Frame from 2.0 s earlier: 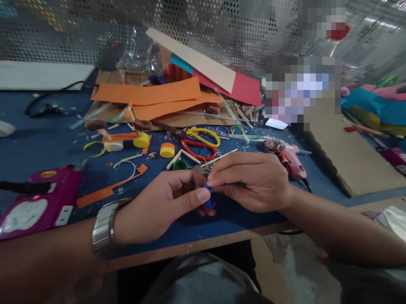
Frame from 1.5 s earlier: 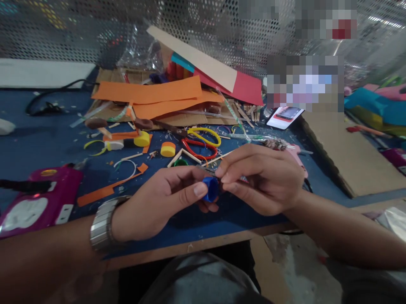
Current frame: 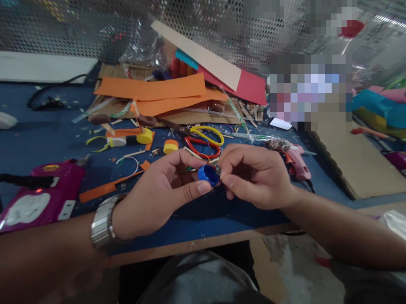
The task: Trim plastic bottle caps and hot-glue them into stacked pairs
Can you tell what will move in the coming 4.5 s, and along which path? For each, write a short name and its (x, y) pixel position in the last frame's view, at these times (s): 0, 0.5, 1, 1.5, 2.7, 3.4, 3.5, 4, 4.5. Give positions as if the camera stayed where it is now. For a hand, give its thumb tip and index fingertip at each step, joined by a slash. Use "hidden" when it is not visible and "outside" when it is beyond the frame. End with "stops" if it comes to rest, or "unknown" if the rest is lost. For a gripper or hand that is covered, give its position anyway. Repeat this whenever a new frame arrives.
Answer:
blue plastic bottle cap: (208, 176) (208, 176) (200, 164) (187, 156) (193, 167) (195, 166) stops
left hand: (218, 192)/(200, 170) (220, 196)/(198, 173) (208, 170)/(197, 158) (197, 160)/(189, 146) (215, 184)/(202, 158) (211, 181)/(210, 156) (210, 180)/(209, 155) (215, 182)/(211, 158) (213, 178)/(208, 156)
right hand: (217, 181)/(225, 185) (211, 187)/(217, 190) (228, 153)/(232, 164) (219, 176)/(211, 170) (214, 197)/(212, 189) (214, 191)/(216, 190) (214, 191)/(216, 188) stops

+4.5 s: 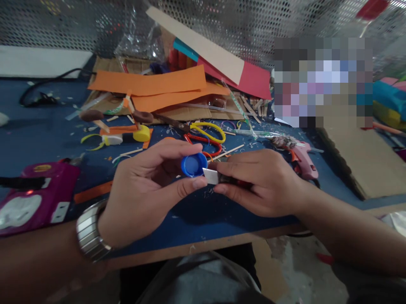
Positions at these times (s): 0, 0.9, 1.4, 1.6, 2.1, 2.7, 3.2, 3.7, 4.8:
blue plastic bottle cap: (194, 165) (196, 166) (194, 163) (192, 161) (198, 177) (204, 185) (206, 189) (205, 172) (201, 168)
red and black utility knife: (243, 183) (243, 186) (243, 180) (243, 179) (250, 173) (242, 182) (247, 166) (249, 168) (246, 193)
left hand: (214, 179)/(208, 155) (214, 183)/(209, 153) (210, 177)/(207, 151) (213, 178)/(205, 149) (220, 201)/(206, 160) (225, 213)/(204, 176) (225, 211)/(206, 178) (220, 190)/(213, 159) (216, 181)/(205, 158)
right hand: (214, 192)/(214, 187) (215, 198)/(205, 183) (216, 191)/(208, 180) (215, 183)/(211, 176) (216, 182)/(216, 164) (225, 183)/(222, 187) (224, 169)/(229, 174) (222, 173)/(228, 172) (215, 173)/(226, 186)

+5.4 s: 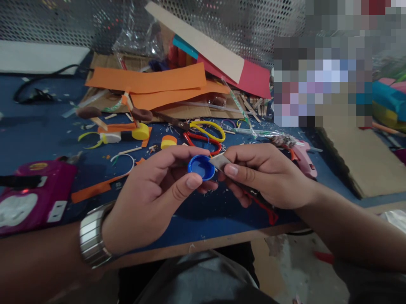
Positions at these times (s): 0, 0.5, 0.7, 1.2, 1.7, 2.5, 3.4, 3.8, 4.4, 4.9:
red and black utility knife: (249, 191) (250, 191) (250, 192) (249, 193) (248, 193) (247, 195) (246, 195) (244, 195) (243, 199) (248, 190)
left hand: (214, 171)/(211, 159) (208, 167)/(207, 155) (209, 168)/(207, 154) (206, 168)/(204, 155) (209, 167)/(203, 158) (212, 165)/(203, 159) (217, 175)/(205, 159) (214, 172)/(204, 160) (215, 176)/(202, 160) (217, 186)/(201, 162)
right hand: (217, 173)/(228, 185) (218, 173)/(223, 187) (217, 171)/(218, 188) (217, 172)/(219, 187) (214, 169)/(222, 187) (214, 174)/(221, 189) (213, 172)/(221, 189) (214, 177)/(220, 193) (210, 180)/(221, 195) (220, 163)/(226, 182)

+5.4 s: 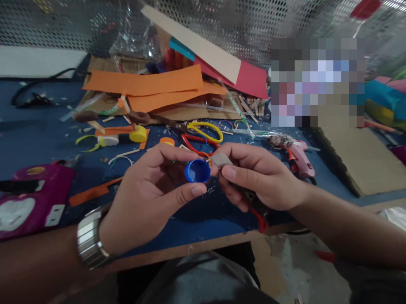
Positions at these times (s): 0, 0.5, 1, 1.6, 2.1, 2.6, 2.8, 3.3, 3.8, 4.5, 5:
blue plastic bottle cap: (198, 171) (197, 171) (200, 178) (199, 179) (204, 185) (204, 179) (201, 176) (203, 175) (203, 178) (198, 167) (199, 170)
red and black utility knife: (245, 192) (246, 186) (238, 188) (238, 185) (238, 186) (248, 175) (245, 180) (242, 185) (242, 188) (240, 192) (239, 196)
left hand: (214, 185)/(197, 163) (213, 186)/(194, 162) (217, 195)/(200, 170) (213, 195)/(197, 177) (217, 204)/(201, 183) (216, 199)/(203, 172) (218, 200)/(200, 170) (215, 188)/(202, 165) (215, 196)/(202, 171) (211, 178)/(196, 158) (216, 185)/(197, 162)
right hand: (216, 169)/(217, 177) (221, 156)/(210, 164) (202, 197)/(214, 173) (200, 192)/(213, 180) (202, 191)/(220, 186) (220, 157)/(235, 168) (208, 176)/(228, 177) (202, 185)/(219, 178) (204, 202)/(218, 178) (212, 167)/(224, 191) (208, 173)/(224, 196)

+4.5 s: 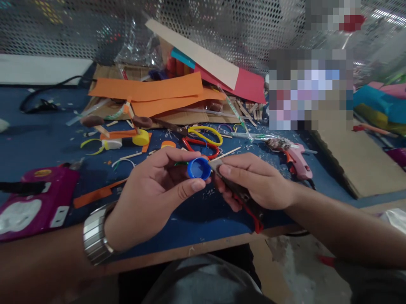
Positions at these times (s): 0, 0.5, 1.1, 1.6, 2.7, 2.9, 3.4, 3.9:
red and black utility knife: (240, 193) (239, 196) (240, 199) (240, 199) (239, 202) (240, 202) (240, 193) (241, 194)
left hand: (212, 179)/(197, 160) (216, 186)/(198, 164) (217, 188)/(200, 167) (219, 190)/(203, 167) (217, 191)/(203, 169) (216, 188)/(201, 169) (207, 178)/(199, 160) (199, 168)/(204, 153)
right hand: (213, 169)/(225, 192) (209, 175)/(224, 197) (205, 183)/(225, 200) (208, 182)/(225, 199) (210, 182)/(227, 203) (211, 181)/(226, 202) (210, 170)/(221, 192) (210, 172)/(224, 197)

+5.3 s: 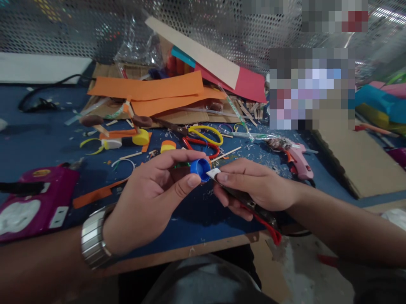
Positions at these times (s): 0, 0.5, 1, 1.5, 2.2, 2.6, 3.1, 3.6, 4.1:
red and black utility knife: (246, 203) (245, 203) (248, 203) (249, 191) (242, 184) (242, 184) (241, 185) (240, 186) (246, 181)
left hand: (212, 178)/(206, 158) (213, 176)/(207, 157) (212, 179)/(209, 160) (208, 171)/(206, 157) (217, 181)/(209, 163) (217, 182)/(208, 163) (219, 176)/(208, 162) (219, 177)/(207, 162) (200, 167)/(203, 152)
right hand: (208, 177)/(225, 203) (208, 175)/(223, 202) (210, 176)/(225, 203) (224, 172)/(234, 192) (209, 191)/(212, 181) (208, 194)/(215, 180) (209, 190)/(216, 178) (207, 188)/(216, 178) (220, 158)/(224, 165)

